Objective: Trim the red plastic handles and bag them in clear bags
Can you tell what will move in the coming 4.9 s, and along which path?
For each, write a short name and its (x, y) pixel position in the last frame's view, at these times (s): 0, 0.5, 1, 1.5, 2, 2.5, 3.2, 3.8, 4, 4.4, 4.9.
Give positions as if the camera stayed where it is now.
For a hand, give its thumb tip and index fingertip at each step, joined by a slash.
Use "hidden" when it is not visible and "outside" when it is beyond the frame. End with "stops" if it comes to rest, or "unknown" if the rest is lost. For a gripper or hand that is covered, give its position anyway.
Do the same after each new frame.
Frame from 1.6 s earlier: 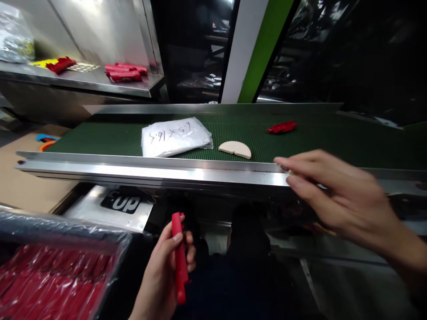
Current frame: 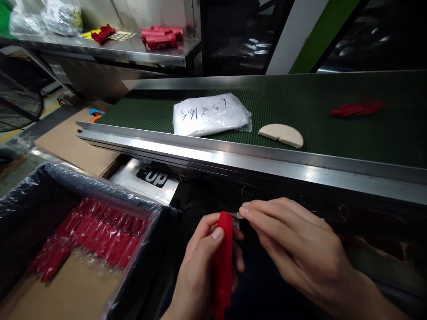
red plastic handle: (224, 263) (228, 267) (233, 269) (231, 268) (219, 242) (223, 257) (230, 268) (233, 270) (233, 269) (234, 276) (241, 283)
craft knife with cream handle: (243, 214) (250, 219) (257, 220) (256, 229) (257, 278) (272, 227) (279, 227) (277, 234) stops
left hand: (221, 226)/(235, 226) (226, 229)/(241, 231) (230, 231)/(245, 234) (229, 228)/(243, 229) (216, 205)/(227, 204) (248, 244)/(236, 229) (250, 257)/(253, 249) (249, 254)/(262, 255) (249, 256)/(264, 259) (238, 249)/(261, 252) (242, 253)/(265, 258)
right hand: (263, 230)/(242, 214) (272, 236)/(251, 220) (277, 238)/(257, 222) (275, 246)/(255, 230) (260, 288)/(237, 279) (285, 243)/(259, 227) (297, 243)/(271, 226) (290, 253)/(264, 240) (287, 249)/(261, 234) (297, 253)/(271, 241) (293, 253)/(266, 243)

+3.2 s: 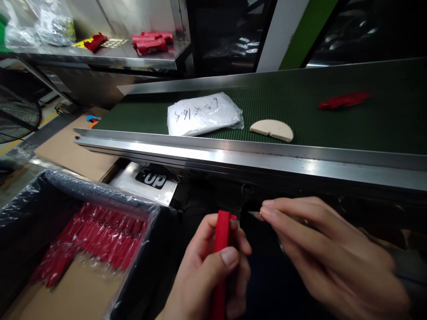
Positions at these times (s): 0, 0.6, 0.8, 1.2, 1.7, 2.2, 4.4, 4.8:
red plastic handle: (221, 258) (224, 260) (225, 259) (226, 266) (231, 271) (234, 275) (333, 129) (333, 129)
red plastic handle: (345, 100) (345, 100) (345, 100) (345, 100) (345, 100) (345, 100) (236, 228) (218, 260)
craft knife with cream handle: (264, 216) (262, 222) (263, 222) (266, 224) (265, 223) (277, 223) hidden (238, 214)
left hand: (237, 245)/(242, 239) (236, 242)/(251, 244) (237, 244)/(253, 248) (228, 240)/(250, 240) (231, 242)/(251, 245) (226, 238)/(250, 246) (250, 232)/(237, 207) (214, 228)/(221, 219)
right hand: (283, 230)/(257, 216) (277, 240)/(251, 229) (274, 237)/(248, 224) (283, 240)/(258, 229) (281, 240)/(253, 232) (290, 236)/(266, 226) unknown

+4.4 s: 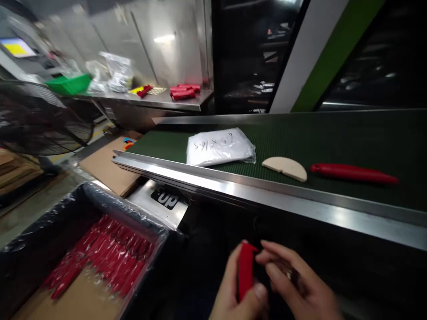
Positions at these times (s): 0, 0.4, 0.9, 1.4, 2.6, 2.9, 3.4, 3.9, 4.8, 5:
red plastic handle: (246, 271) (220, 304) outside outside (208, 287) (220, 313) (227, 318) outside outside outside
craft knife with cream handle: hidden (247, 257) (240, 271) (238, 276) (261, 277) (267, 277) (274, 280) (284, 264) (287, 274) (286, 295)
left hand: (261, 280)/(248, 246) (222, 267)/(231, 258) (221, 280)/(229, 278) (215, 276)/(230, 283) (209, 242)/(219, 237) (246, 302)/(233, 272) (253, 314)/(237, 280) outside/(254, 307) outside/(272, 316) (233, 303)/outside

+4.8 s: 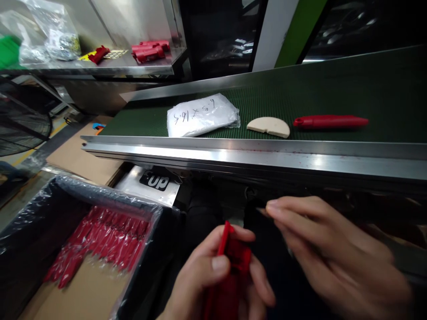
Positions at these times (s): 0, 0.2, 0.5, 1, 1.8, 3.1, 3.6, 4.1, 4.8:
red plastic handle: (228, 276) (226, 281) (228, 284) (249, 300) (207, 229) hidden hidden hidden (174, 230)
craft knife with cream handle: (268, 212) (267, 230) (264, 231) (290, 213) (246, 268) (357, 95) (350, 115) stops
small clear plastic bag: hidden hidden hidden hidden hidden hidden (214, 116) (213, 146) (192, 214)
left hand: (228, 264)/(255, 247) (221, 248)/(261, 251) (225, 250)/(268, 260) (241, 292)/outside (192, 195)/(209, 181) unknown
right hand: (288, 225)/(268, 210) (278, 243)/(253, 237) (275, 242)/(251, 239) (298, 228)/(277, 219) (253, 284)/(227, 277) (338, 92)/(330, 93) (210, 119)/(216, 120) (214, 124)/(218, 136) (214, 226)/(214, 200)

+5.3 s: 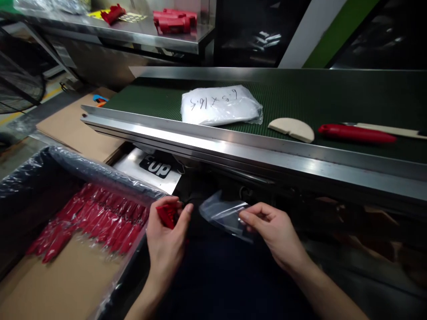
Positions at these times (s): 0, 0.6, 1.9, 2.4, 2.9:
red plastic handle: (167, 216) (206, 238) (240, 230) (257, 220) (231, 227)
small clear plastic bag: (225, 216) (239, 228) (243, 219) (233, 219) (226, 215)
left hand: (196, 205)/(181, 201) (228, 222)/(216, 218) (231, 234)/(231, 205) (217, 210)/(216, 212) (212, 212)/(214, 214)
right hand: (240, 213)/(242, 217) (240, 220)/(251, 231) (235, 234)/(233, 233) (283, 248)/(278, 235) (258, 251)/(243, 242)

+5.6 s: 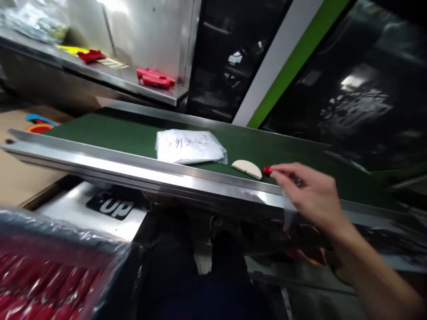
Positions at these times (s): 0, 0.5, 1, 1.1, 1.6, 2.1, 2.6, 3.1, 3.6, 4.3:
red plastic handle: (268, 171) (278, 169) (270, 221) (283, 216) (248, 240) (230, 253) (229, 257) (230, 269) (255, 299) (229, 281)
small clear plastic bag: (290, 210) (282, 234) (272, 266) (255, 261) (208, 256) (218, 266) (217, 272) (222, 281) (227, 245) (222, 261)
right hand: (274, 177)/(269, 172) (284, 173)/(285, 168) (269, 240)/(270, 232) (276, 231)/(275, 224) (256, 255)/(246, 239) (231, 258)/(230, 268) (227, 263)/(229, 276) (229, 278)/(229, 285) (266, 317)/(269, 289) (256, 319)/(240, 297)

